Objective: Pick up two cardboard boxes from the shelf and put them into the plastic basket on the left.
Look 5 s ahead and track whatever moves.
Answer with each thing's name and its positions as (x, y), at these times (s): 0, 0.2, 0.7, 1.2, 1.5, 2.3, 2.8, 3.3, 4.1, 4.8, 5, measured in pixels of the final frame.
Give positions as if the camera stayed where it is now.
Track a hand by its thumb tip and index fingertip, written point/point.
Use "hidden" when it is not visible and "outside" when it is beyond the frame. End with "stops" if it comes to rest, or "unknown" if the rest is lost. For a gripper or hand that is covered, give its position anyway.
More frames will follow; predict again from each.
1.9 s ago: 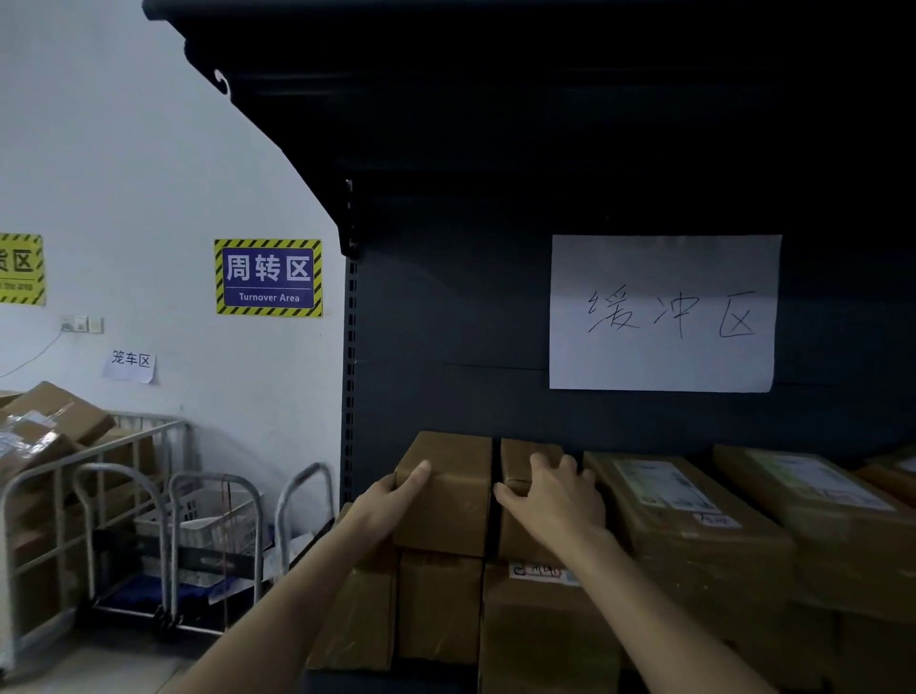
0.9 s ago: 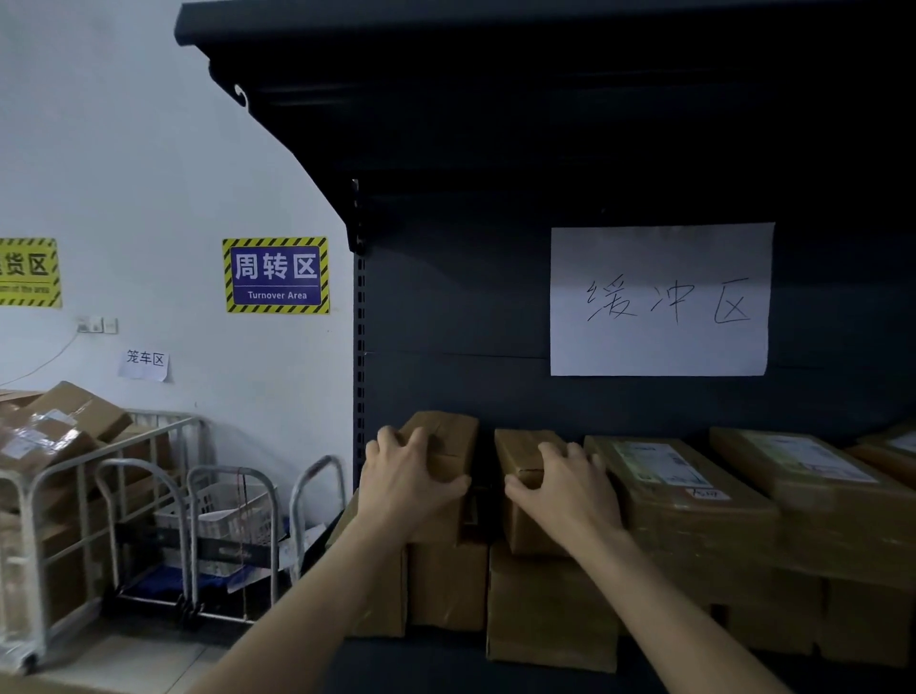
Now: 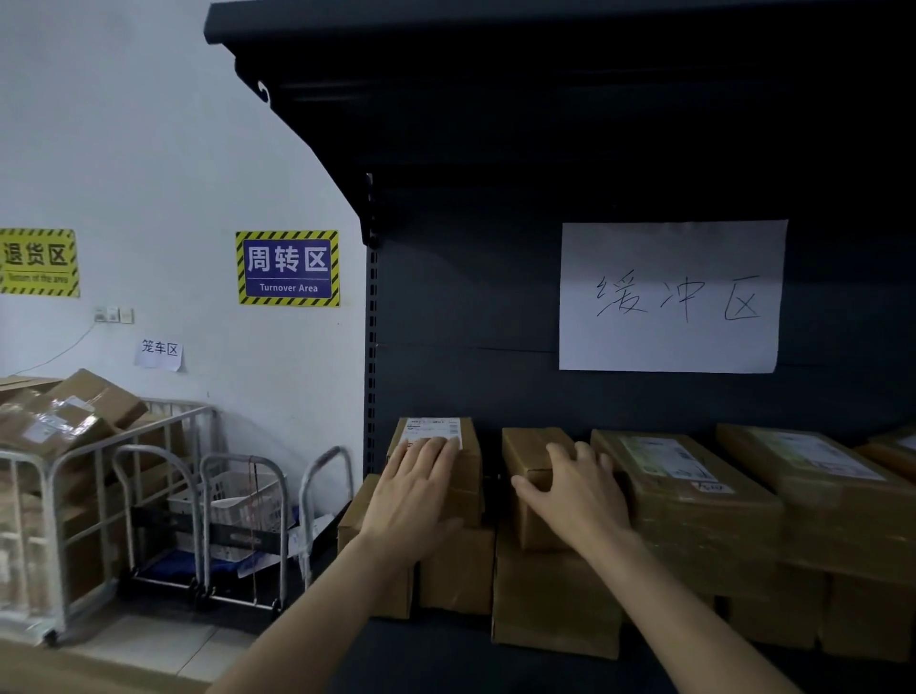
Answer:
small cardboard box with white label: (441, 465) (437, 468) (436, 468) (434, 469) (435, 469) (439, 456) (379, 451) (0, 543) hidden hidden hidden
narrow cardboard box with white label: (540, 479) (539, 482) (546, 445) (532, 471) (542, 472) (535, 455) (489, 444) (221, 488) hidden hidden hidden
left hand: (466, 502)/(457, 423) (442, 467)/(394, 405) (429, 471)/(386, 441) (426, 478)/(397, 450) (438, 473)/(416, 457) (452, 511)/(427, 446) (390, 536)/(351, 444) (10, 689)/outside unknown
right hand: (514, 470)/(548, 435) (511, 472)/(555, 428) (518, 472)/(560, 420) (511, 485)/(545, 418) (526, 485)/(589, 441) (525, 497)/(550, 451) (478, 502)/(512, 435) (216, 577)/(250, 484) unknown

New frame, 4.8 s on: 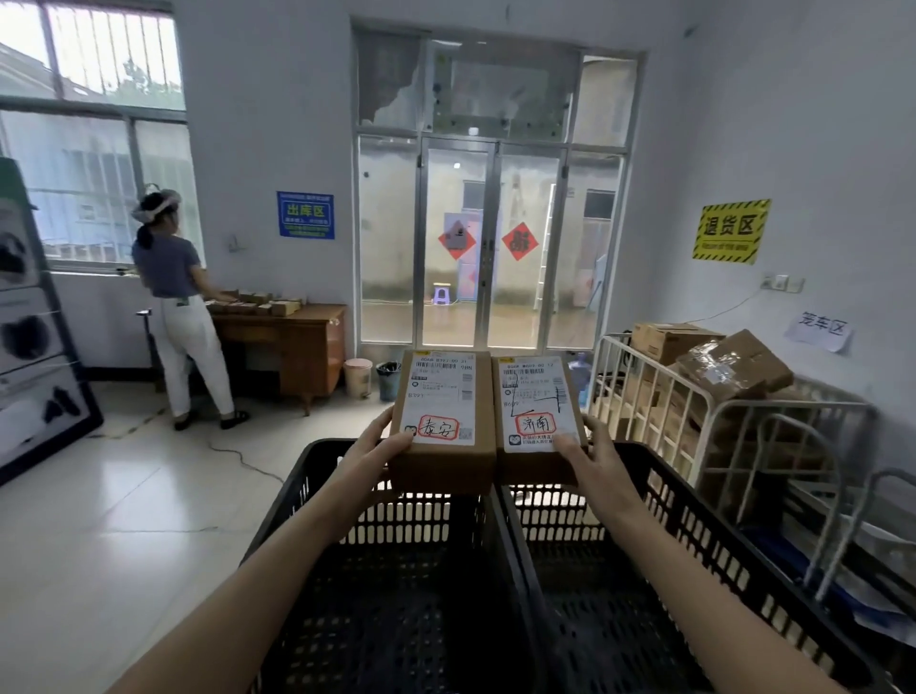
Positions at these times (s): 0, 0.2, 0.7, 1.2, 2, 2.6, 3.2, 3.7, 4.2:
small cardboard box with white label: (444, 416) (443, 408) (385, 424) (289, 446) (294, 441) (307, 444) (304, 449) (319, 444) (428, 432)
narrow cardboard box with white label: (537, 415) (531, 403) (467, 413) (373, 486) (339, 549) (336, 565) (332, 554) stops
left hand: (412, 432)/(408, 404) (425, 425)/(412, 397) (375, 434)/(367, 431) (260, 457)/(263, 459) (261, 447)/(268, 448) (276, 449)/(282, 451) (270, 452)/(275, 453) (292, 445)/(289, 451) (404, 439)/(405, 444)
right hand: (551, 431)/(564, 410) (544, 419)/(550, 396) (478, 424)/(481, 409) (386, 488)/(387, 486) (348, 554)/(356, 561) (326, 600)/(343, 548) (326, 584)/(342, 533) (343, 535)/(353, 507) (443, 475)/(446, 430)

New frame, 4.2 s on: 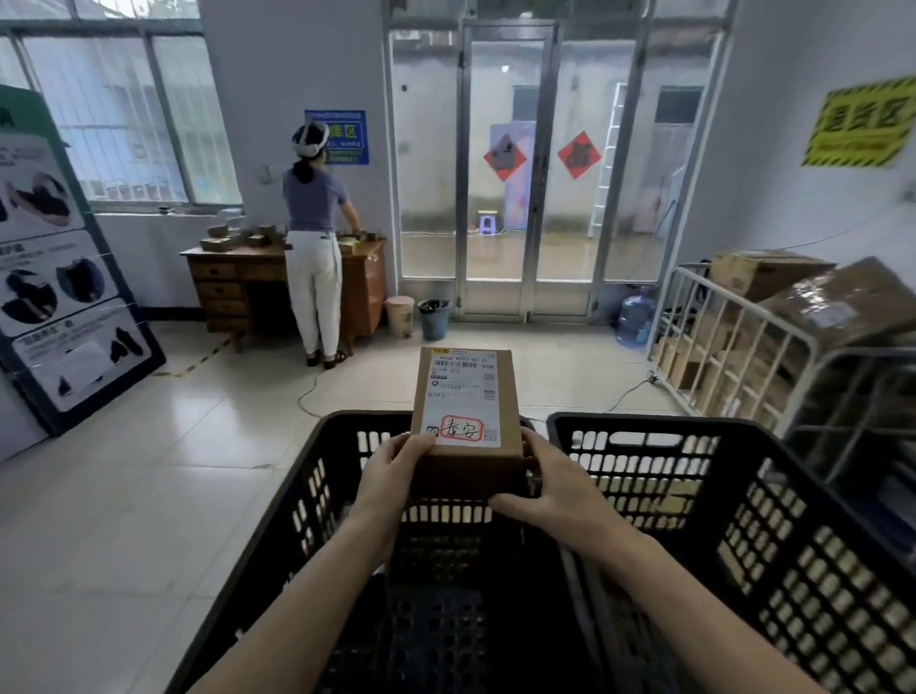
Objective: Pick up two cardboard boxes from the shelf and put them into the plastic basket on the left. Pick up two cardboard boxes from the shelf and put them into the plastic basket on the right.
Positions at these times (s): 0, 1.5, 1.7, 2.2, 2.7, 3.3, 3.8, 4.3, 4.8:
small cardboard box with white label: (467, 416) (609, 550) (607, 546) (609, 542) (613, 540) (613, 540) (613, 540) hidden hidden
left hand: (430, 436)/(433, 438) (600, 578)/(581, 531) (601, 565)/(595, 517) (615, 580)/(599, 518) (675, 570)/(646, 524) outside/(807, 602) outside unknown
right hand: (485, 497)/(490, 427) (653, 591)/(646, 538) (644, 571)/(634, 523) (657, 586)/(645, 525) (725, 582)/(716, 541) outside unknown

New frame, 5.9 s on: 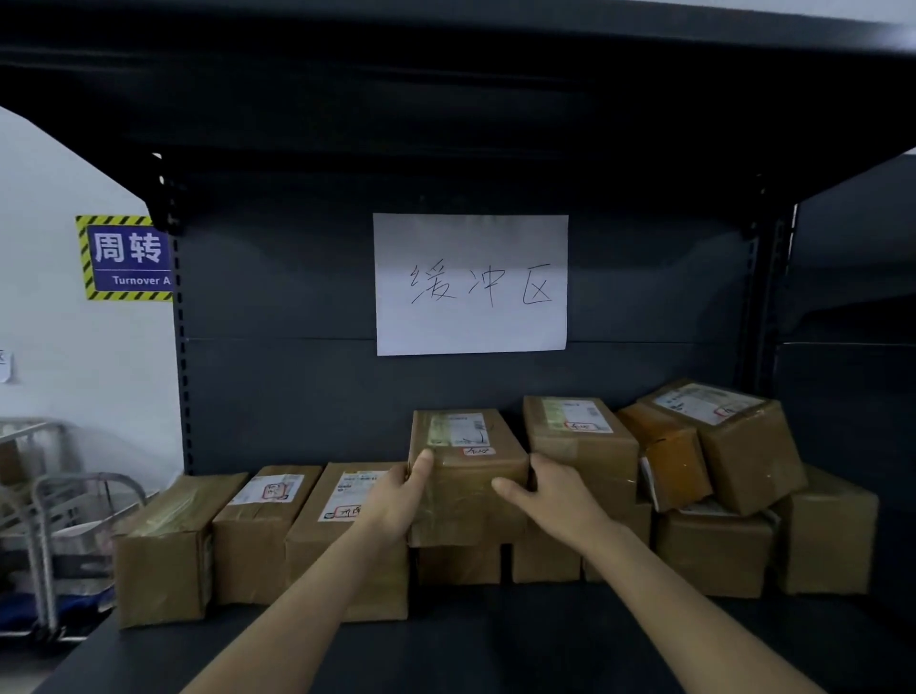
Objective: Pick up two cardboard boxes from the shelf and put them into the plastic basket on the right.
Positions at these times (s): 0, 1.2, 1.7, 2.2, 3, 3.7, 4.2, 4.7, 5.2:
large taped cardboard box with scribbled label: (467, 474) (468, 550) (455, 551) stops
medium taped cardboard box with green-white label: (580, 449) (580, 449) (580, 449) (580, 449) (579, 452) (634, 474) (646, 512) (637, 548) (626, 553)
left hand: (427, 447)/(422, 464) (428, 663)/(399, 592) outside/(499, 626) (639, 600)/(605, 513) (554, 463)/(534, 435) (611, 502)/(581, 449) (639, 598)/(582, 515) (634, 649)/(577, 566) (613, 660)/(565, 574)
right hand: (492, 476)/(509, 471) (517, 660)/(528, 634) (608, 664)/(599, 584) (682, 597)/(672, 533) (605, 467)/(610, 437) (668, 507)/(674, 456) (682, 606)/(688, 547) (671, 648)/(679, 568) (669, 651)/(670, 588)

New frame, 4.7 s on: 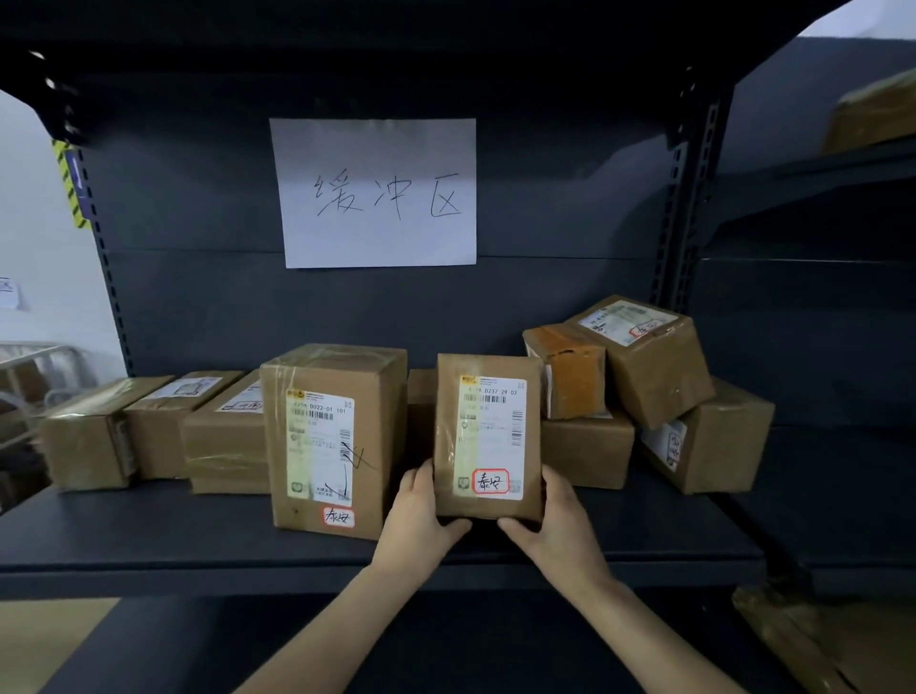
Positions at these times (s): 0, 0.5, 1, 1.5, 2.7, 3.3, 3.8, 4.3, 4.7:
large taped cardboard box with scribbled label: (334, 439) (334, 439) (334, 439) (342, 440) (331, 432) (17, 480) outside hidden hidden
medium taped cardboard box with green-white label: (488, 436) (486, 442) (491, 443) (492, 444) (462, 438) (249, 449) outside outside outside
left hand: (469, 516)/(437, 451) (456, 525)/(430, 458) (329, 568)/(321, 528) (313, 527)/(282, 473) (291, 534)/(266, 446) outside outside unknown
right hand: (500, 515)/(525, 454) (509, 520)/(525, 473) (508, 519)/(522, 474) (502, 524)/(517, 477) (475, 520)/(485, 449) (266, 543)/(276, 462) outside outside outside

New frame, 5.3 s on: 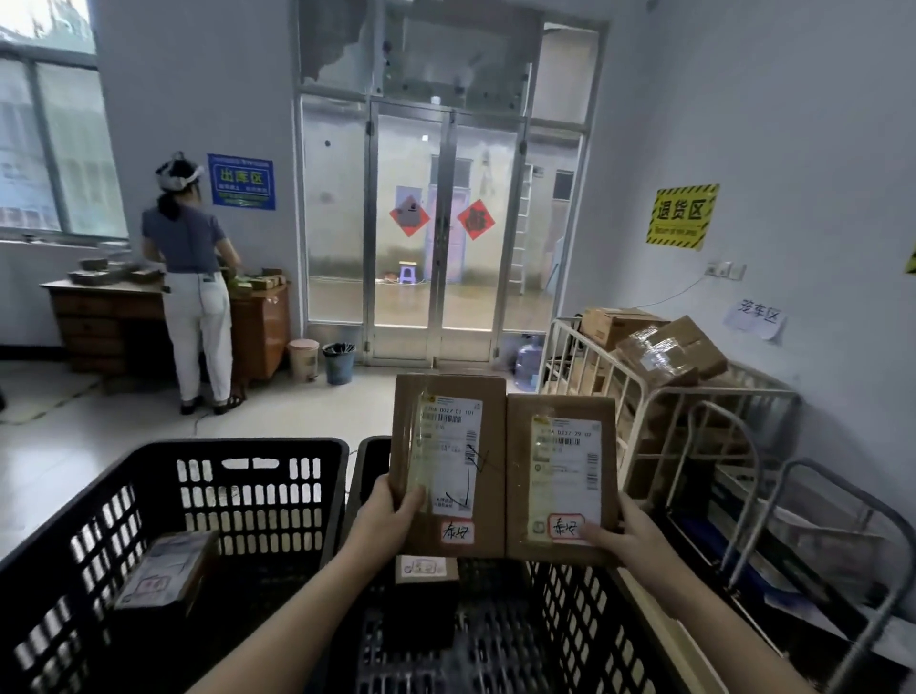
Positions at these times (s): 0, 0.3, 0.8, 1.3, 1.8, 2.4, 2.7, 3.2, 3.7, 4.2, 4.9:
large taped cardboard box with scribbled label: (448, 465) (432, 477) (427, 498) (426, 570) (424, 640) (412, 667) (410, 673) (412, 668) stops
medium taped cardboard box with green-white label: (561, 478) (533, 471) (518, 488) (523, 554) (523, 628) (505, 642) (502, 650) (502, 645) (500, 644) (508, 643) (508, 643)
left hand: (421, 484)/(408, 474) (421, 498)/(394, 481) (416, 507)/(388, 507) (412, 576)/(376, 577) (409, 661)/(391, 648) (390, 692)/(396, 681) (391, 681)/(377, 661) outside/(401, 632) (393, 691)/(403, 625) (429, 690)/(422, 578) (488, 685)/(495, 577)
right hand: (570, 527)/(578, 488) (546, 503)/(555, 485) (533, 507)/(539, 496) (539, 573)/(545, 568) (539, 671)/(544, 662) (510, 689)/(517, 672) outside/(518, 676) outside/(486, 625) outside/(485, 621) (505, 673)/(492, 589) (547, 684)/(558, 595)

